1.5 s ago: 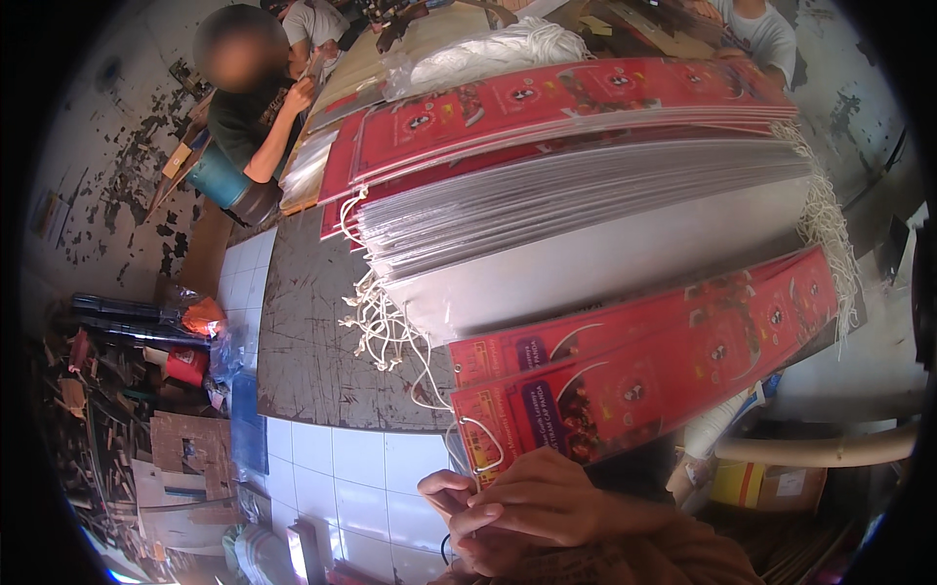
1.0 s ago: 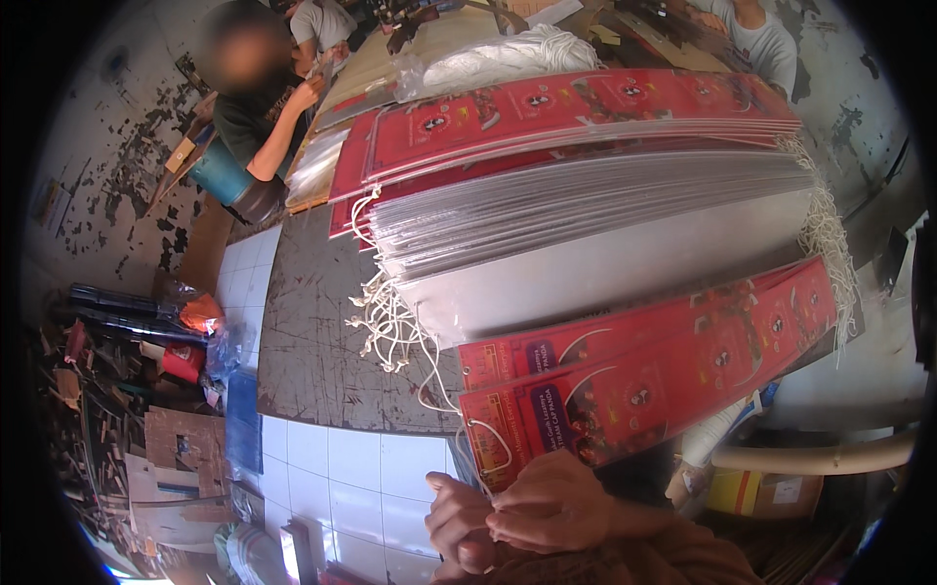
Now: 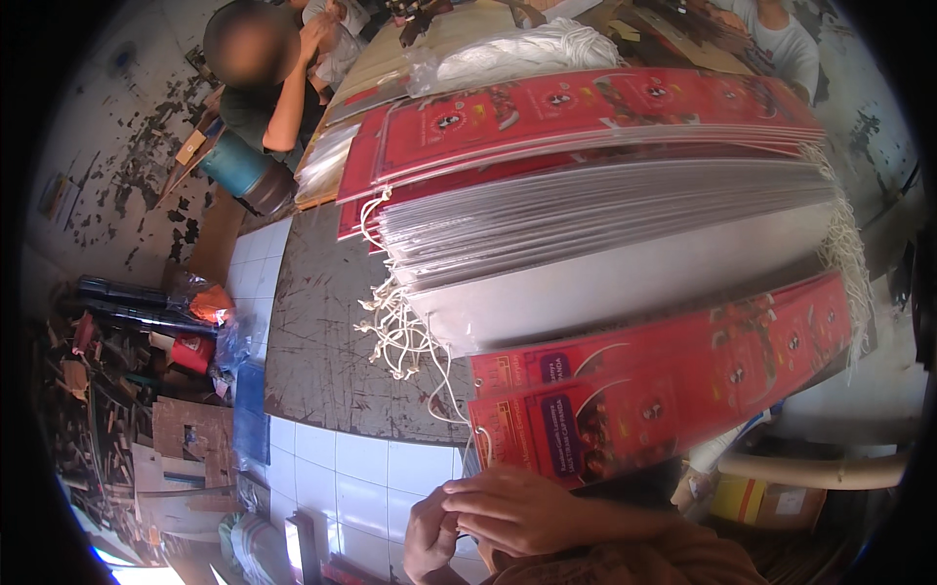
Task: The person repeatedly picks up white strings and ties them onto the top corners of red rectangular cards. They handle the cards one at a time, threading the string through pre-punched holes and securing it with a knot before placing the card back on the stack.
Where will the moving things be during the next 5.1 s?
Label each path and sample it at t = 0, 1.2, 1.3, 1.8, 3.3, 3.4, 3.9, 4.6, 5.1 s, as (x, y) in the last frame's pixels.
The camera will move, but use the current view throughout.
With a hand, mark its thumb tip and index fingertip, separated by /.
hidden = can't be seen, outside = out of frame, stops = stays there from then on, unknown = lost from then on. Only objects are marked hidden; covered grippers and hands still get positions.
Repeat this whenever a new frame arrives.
long red printed card with white back: (694, 392) (698, 395) (699, 395) (699, 392) (695, 393) (697, 393) (702, 393) (655, 285) (630, 297)
white string: (474, 456) (475, 448) (473, 450) (467, 457) (474, 455) (473, 457) (483, 436) (483, 436) (449, 395)
left hand: (454, 515)/(463, 495) (454, 477)/(456, 476) (450, 476)/(453, 474) (464, 477)/(440, 461) (475, 477)/(458, 472) (463, 479)/(449, 474) (419, 441)/(418, 421) (464, 402)/(407, 361) (473, 447)/(457, 443)
right hand: (469, 532)/(461, 516) (469, 490)/(468, 473) (467, 493)/(464, 475) (475, 496)/(476, 477) (486, 478)/(473, 464) (487, 480)/(474, 465) (619, 479)/(624, 427) (583, 307)/(598, 290) (593, 300)/(571, 265)

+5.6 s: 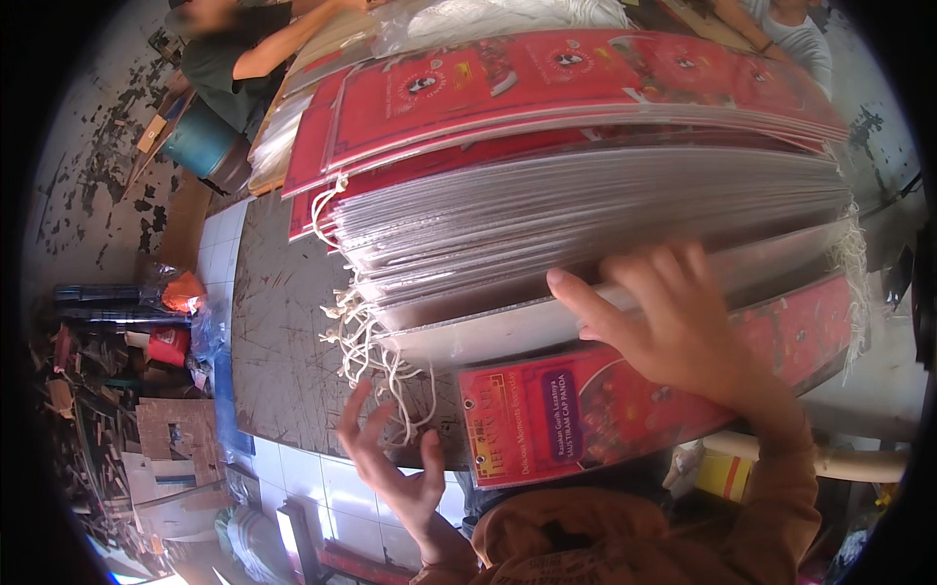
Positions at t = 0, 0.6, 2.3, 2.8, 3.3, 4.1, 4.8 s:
long red printed card with white back: (630, 297) (644, 265) (657, 262) stops
left hand: (425, 425)/(384, 400) (430, 394)/(420, 351) (355, 421)/(361, 405) (355, 417)/(361, 402) (350, 422)/(354, 405) (335, 421)/(329, 396) (347, 431)/(342, 411)
right hand: (606, 307)/(557, 276) (598, 291)/(563, 257) unknown

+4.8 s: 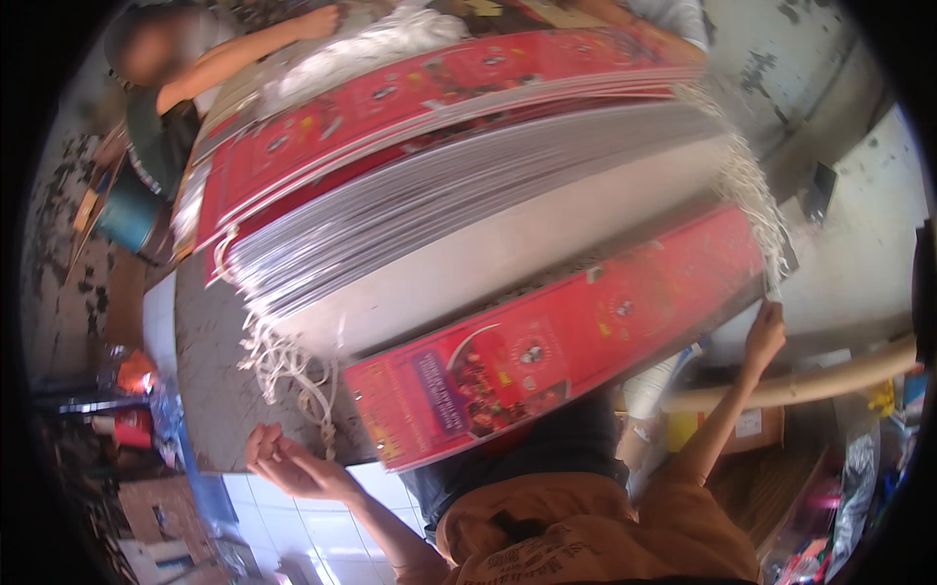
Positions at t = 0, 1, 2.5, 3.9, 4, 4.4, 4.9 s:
long red printed card with white back: (565, 339) (580, 371) (581, 385) (582, 388) (584, 388) (579, 393) (563, 392)
white string: (772, 292) (434, 476) (518, 438) (399, 477) (400, 477) (380, 473) (382, 455)
left hand: (276, 443)/(271, 427) (415, 488)/(401, 483) (358, 475)/(364, 476) (390, 472)/(396, 455) (391, 469)/(397, 454) (317, 499)/(321, 499) (384, 548)/(385, 530)
right hand: (765, 301)/(767, 308) (444, 478)/(431, 463) (664, 290)/(656, 334) (414, 490)/(389, 462) (411, 490)/(387, 462) (412, 515)/(396, 448) (421, 544)/(368, 525)

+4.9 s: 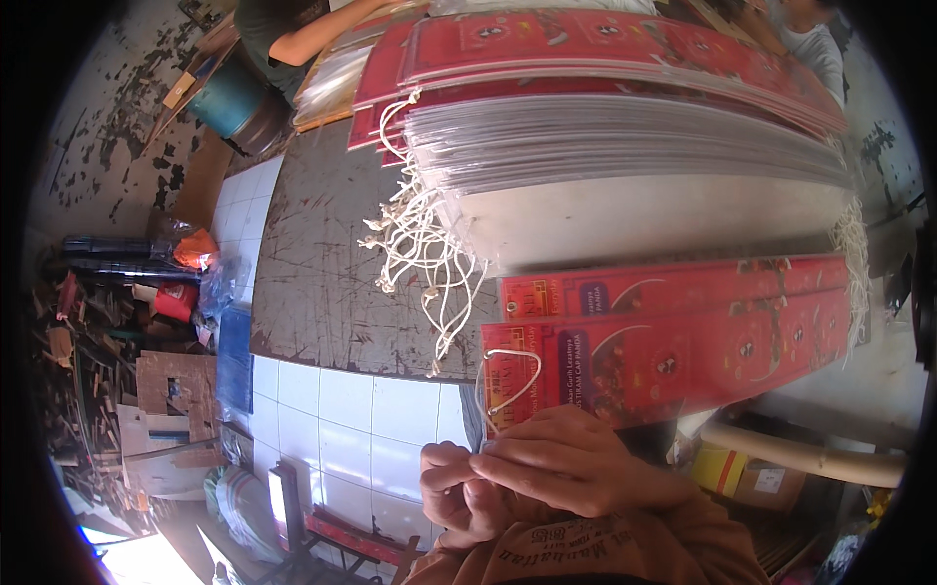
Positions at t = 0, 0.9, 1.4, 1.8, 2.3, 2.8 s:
long red printed card with white back: (697, 361) (694, 358) (693, 358) (696, 367) (639, 406) (646, 418)
white string: (509, 377) (508, 377) (497, 367) (496, 383) (495, 400) (565, 482)
left hand: (471, 483)/(472, 462) (433, 549)/(508, 477) (427, 437)/(462, 437) (447, 439)/(456, 448) (430, 445)/(439, 445) (554, 489)/(552, 485)
right hand: (516, 485)/(481, 451) (504, 480)/(505, 459) (486, 496)/(478, 482) (475, 473)/(476, 461) (466, 476)/(457, 456) (568, 493)/(572, 479)

